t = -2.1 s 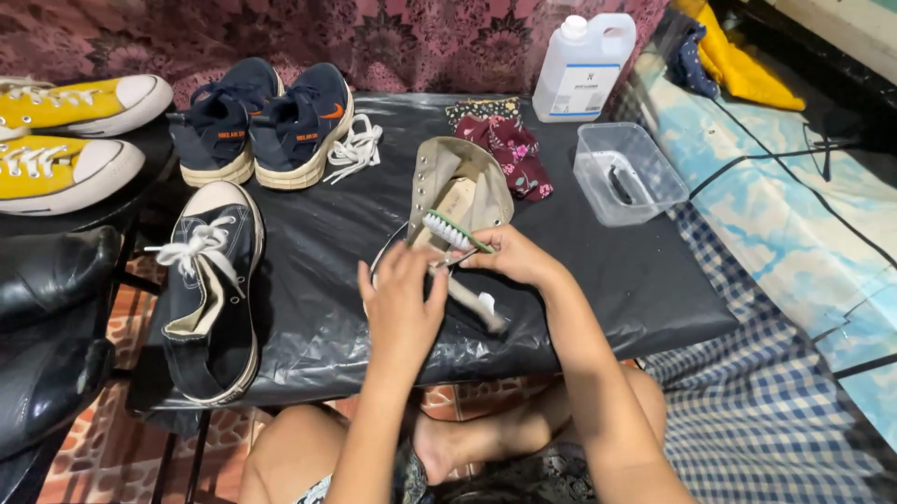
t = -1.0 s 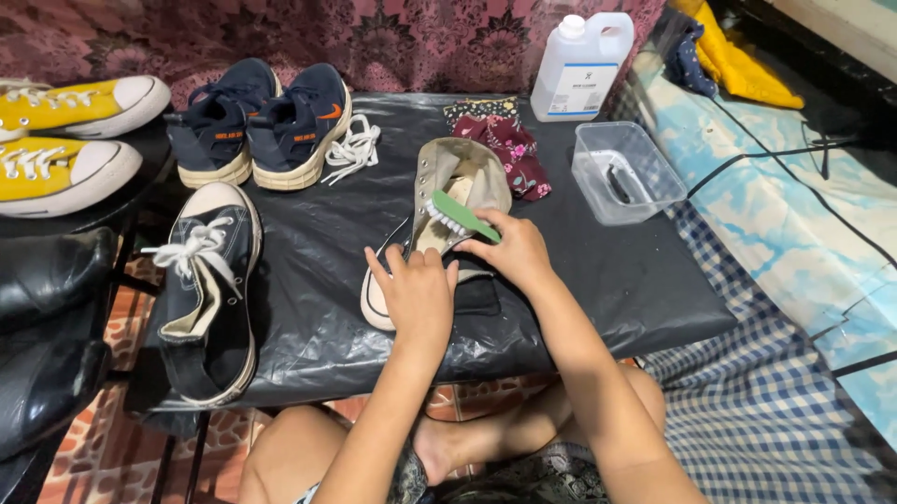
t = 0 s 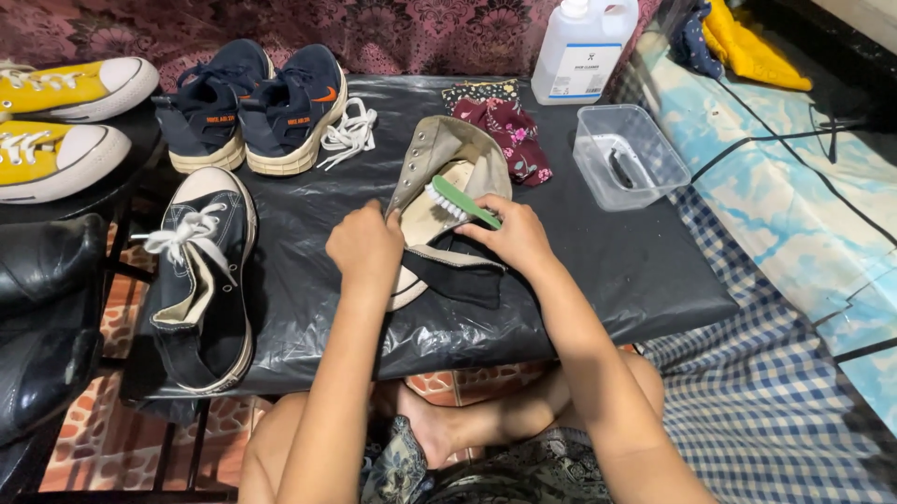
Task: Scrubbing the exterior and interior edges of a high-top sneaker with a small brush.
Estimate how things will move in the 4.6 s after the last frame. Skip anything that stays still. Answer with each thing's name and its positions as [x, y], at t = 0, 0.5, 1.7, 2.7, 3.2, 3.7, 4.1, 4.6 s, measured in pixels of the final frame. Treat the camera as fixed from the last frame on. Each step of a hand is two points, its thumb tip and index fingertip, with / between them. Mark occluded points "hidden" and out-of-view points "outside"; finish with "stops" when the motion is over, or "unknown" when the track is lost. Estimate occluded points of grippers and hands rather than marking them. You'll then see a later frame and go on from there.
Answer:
unlaced black high-top sneaker with beige lining: [444, 217] [434, 216] [453, 212] [463, 218] [452, 239] [468, 266] [459, 272] [465, 288]
small green brush with white bristles: [464, 203] [464, 240] [660, 153] [666, 157] [507, 237] [451, 268] [455, 268] [460, 267]
left hand: [395, 215]/[379, 218] [362, 268]/[355, 247] [430, 288]/[392, 223] [434, 215]/[418, 191] [421, 205]/[405, 206] [450, 236]/[449, 235] [463, 270]/[423, 233] [423, 288]/[412, 283]
right hand: [466, 234]/[471, 211] [470, 280]/[478, 265] [668, 176]/[670, 161] [675, 176]/[676, 169] [534, 249]/[524, 228] [471, 276]/[461, 272] [460, 293]/[453, 290] [499, 299]/[470, 279]

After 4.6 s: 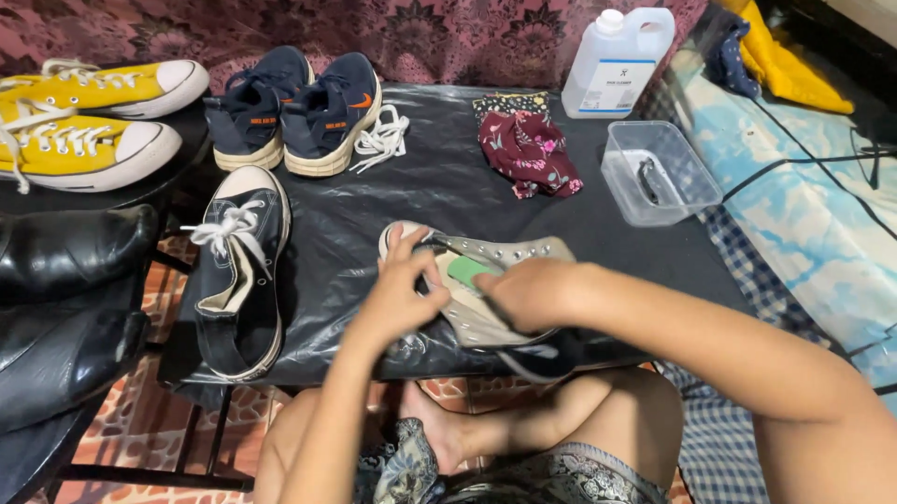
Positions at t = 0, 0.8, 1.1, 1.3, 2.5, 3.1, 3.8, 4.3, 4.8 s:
unlaced black high-top sneaker with beige lining: [484, 297] [456, 307] [462, 312] [450, 305] [451, 307] [446, 306] [452, 299] [453, 294] [450, 303]
small green brush with white bristles: [479, 276] [435, 263] [458, 304] [428, 257] [430, 271] [416, 259] [452, 277] [458, 281] [429, 259]
left hand: [443, 294]/[432, 289] [409, 268]/[412, 222] [409, 265]/[412, 221] [402, 262]/[401, 217] [396, 263]/[397, 214] [390, 265]/[387, 216] [398, 269]/[386, 218] [393, 265]/[383, 216] [398, 264]/[394, 216]
right hand: [518, 309]/[489, 288] [436, 269]/[432, 258] [477, 315]/[468, 302] [429, 271]/[416, 251] [438, 284]/[425, 270] [434, 262]/[422, 247] [488, 294]/[469, 278] [479, 284]/[477, 283] [444, 268]/[445, 269]

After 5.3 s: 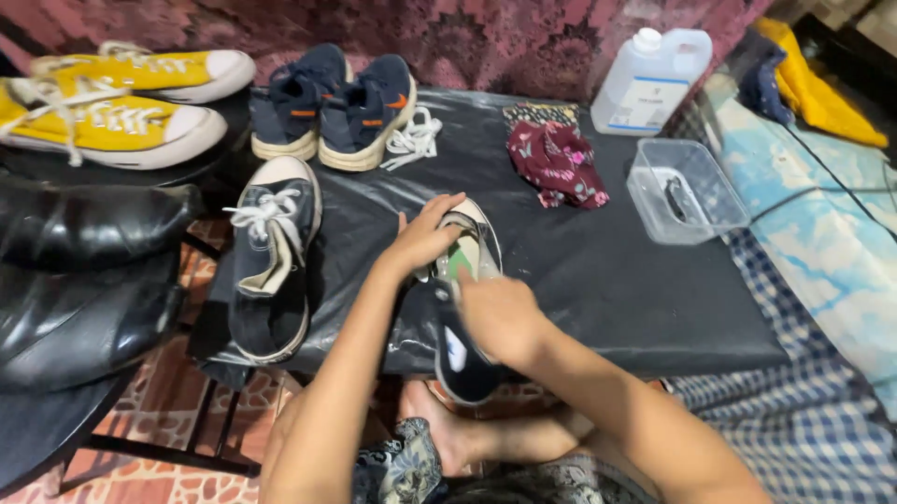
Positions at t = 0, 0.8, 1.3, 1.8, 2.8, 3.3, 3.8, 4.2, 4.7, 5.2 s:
unlaced black high-top sneaker with beige lining: [465, 300] [484, 298] [489, 300] [495, 303] [496, 298] [494, 293] [495, 294] [497, 296] [505, 290] [513, 288]
small green brush with white bristles: [464, 277] [486, 283] [491, 269] [481, 244] hidden hidden [476, 237] [479, 237] [483, 237] [593, 236]
right hand: [470, 299]/[469, 284] [507, 299]/[507, 297] [508, 289]/[510, 287] [489, 258]/[493, 265] [480, 253]/[488, 257] [478, 244]/[473, 237] [482, 246]/[474, 236] [483, 248]/[483, 242] [495, 247]/[493, 242] [615, 270]/[601, 237]

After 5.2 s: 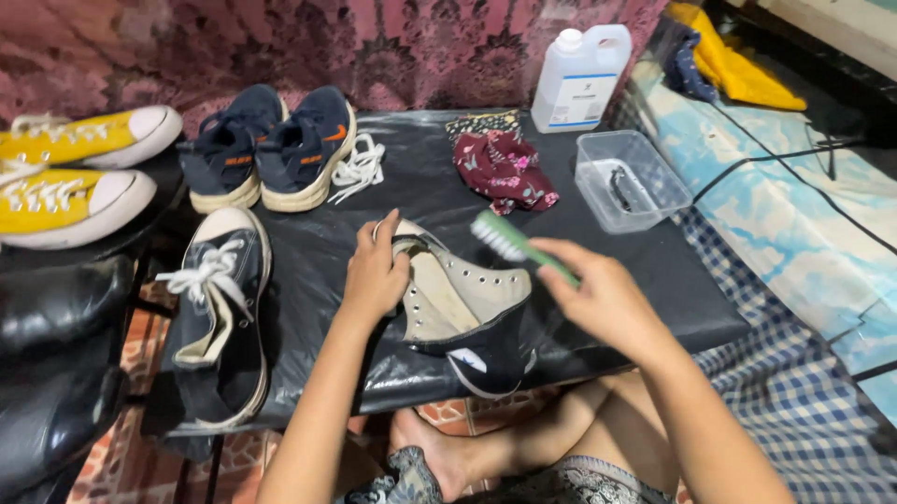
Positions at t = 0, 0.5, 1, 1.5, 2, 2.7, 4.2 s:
unlaced black high-top sneaker with beige lining: [462, 305] [524, 312] [542, 312] [555, 295] [536, 307] [516, 320] [518, 306]
small green brush with white bristles: [524, 248] [664, 185] [662, 193] [702, 197] [569, 276] [514, 275] [519, 262]
left hand: [401, 257]/[394, 214] [485, 243]/[489, 213] [512, 256]/[517, 221] [531, 242]/[533, 198] [510, 251]/[512, 212] [492, 273]/[491, 225] [493, 264]/[484, 212]
right hand: [549, 279]/[533, 248] [681, 194]/[681, 193] [676, 199]/[675, 201] [711, 210]/[710, 209] [594, 278]/[591, 290] [521, 282]/[521, 283] [530, 271]/[524, 262]

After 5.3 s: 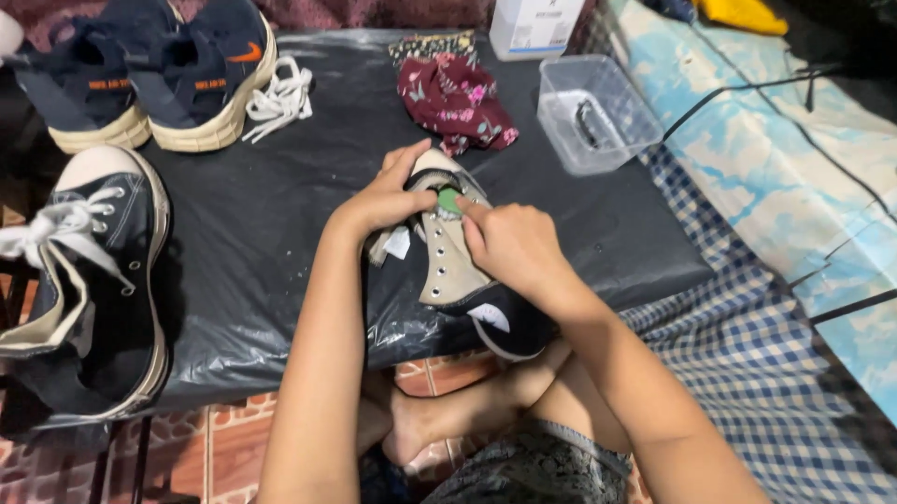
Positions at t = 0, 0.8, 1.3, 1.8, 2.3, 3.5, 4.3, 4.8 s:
unlaced black high-top sneaker with beige lining: [474, 260] [467, 260] [465, 263] [470, 266] [459, 265] [424, 278] [430, 271] [426, 268]
small green brush with white bristles: [457, 207] [450, 207] [451, 209] [467, 233] [453, 254] [407, 226] [420, 242] [414, 248]
left hand: [434, 203]/[426, 144] [429, 204]/[419, 144] [426, 205]/[422, 147] [428, 206]/[423, 147] [420, 201]/[408, 146] [380, 210]/[373, 154] [379, 203]/[368, 148] [372, 201]/[362, 148]
right hand: [471, 225]/[465, 215] [464, 223]/[463, 219] [465, 229]/[460, 220] [491, 262]/[494, 260] [495, 288]/[483, 278] [432, 264]/[431, 256] [447, 273]/[445, 254] [442, 278]/[439, 248]

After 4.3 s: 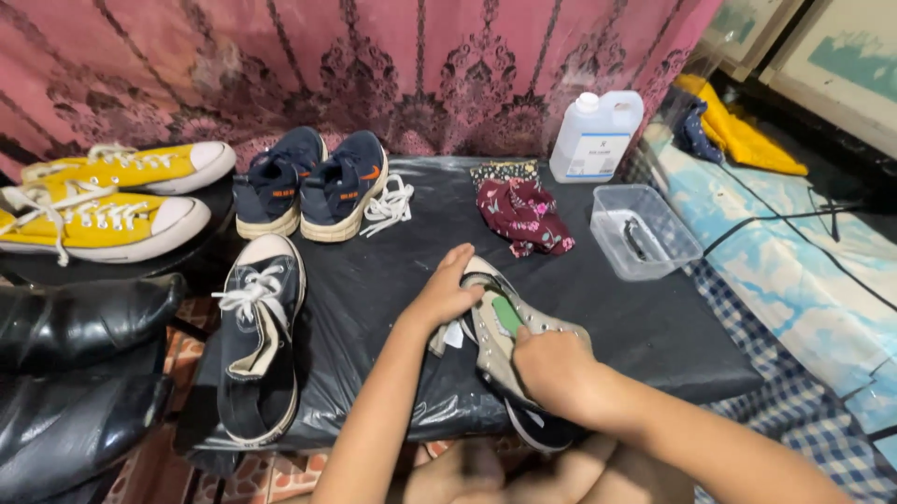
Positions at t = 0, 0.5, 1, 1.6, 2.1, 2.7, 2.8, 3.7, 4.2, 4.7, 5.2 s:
unlaced black high-top sneaker with beige lining: [516, 350] [511, 348] [508, 358] [506, 356] [506, 351] [499, 352] [495, 353] [498, 352] [496, 347] [494, 346] [490, 343]
small green brush with white bristles: [513, 325] [513, 328] [495, 310] [501, 331] [499, 326] [498, 328] [489, 316] [493, 310] [480, 299] [474, 287] [471, 288]
left hand: [480, 292]/[472, 251] [475, 291]/[466, 250] [476, 289]/[474, 252] [471, 288]/[470, 249] [466, 284]/[468, 247] [463, 283]/[467, 248] [463, 283]/[468, 249] [457, 280]/[469, 252] [454, 281]/[467, 254] stops
right hand: [535, 352]/[531, 336] [536, 353]/[530, 330] [499, 334]/[495, 322] [522, 345]/[519, 348] [520, 338]/[516, 335] [511, 344]/[522, 347] [500, 334]/[505, 330] [510, 328]/[519, 329] [490, 319]/[489, 305] [478, 303]/[475, 294] [472, 308]/[468, 299]

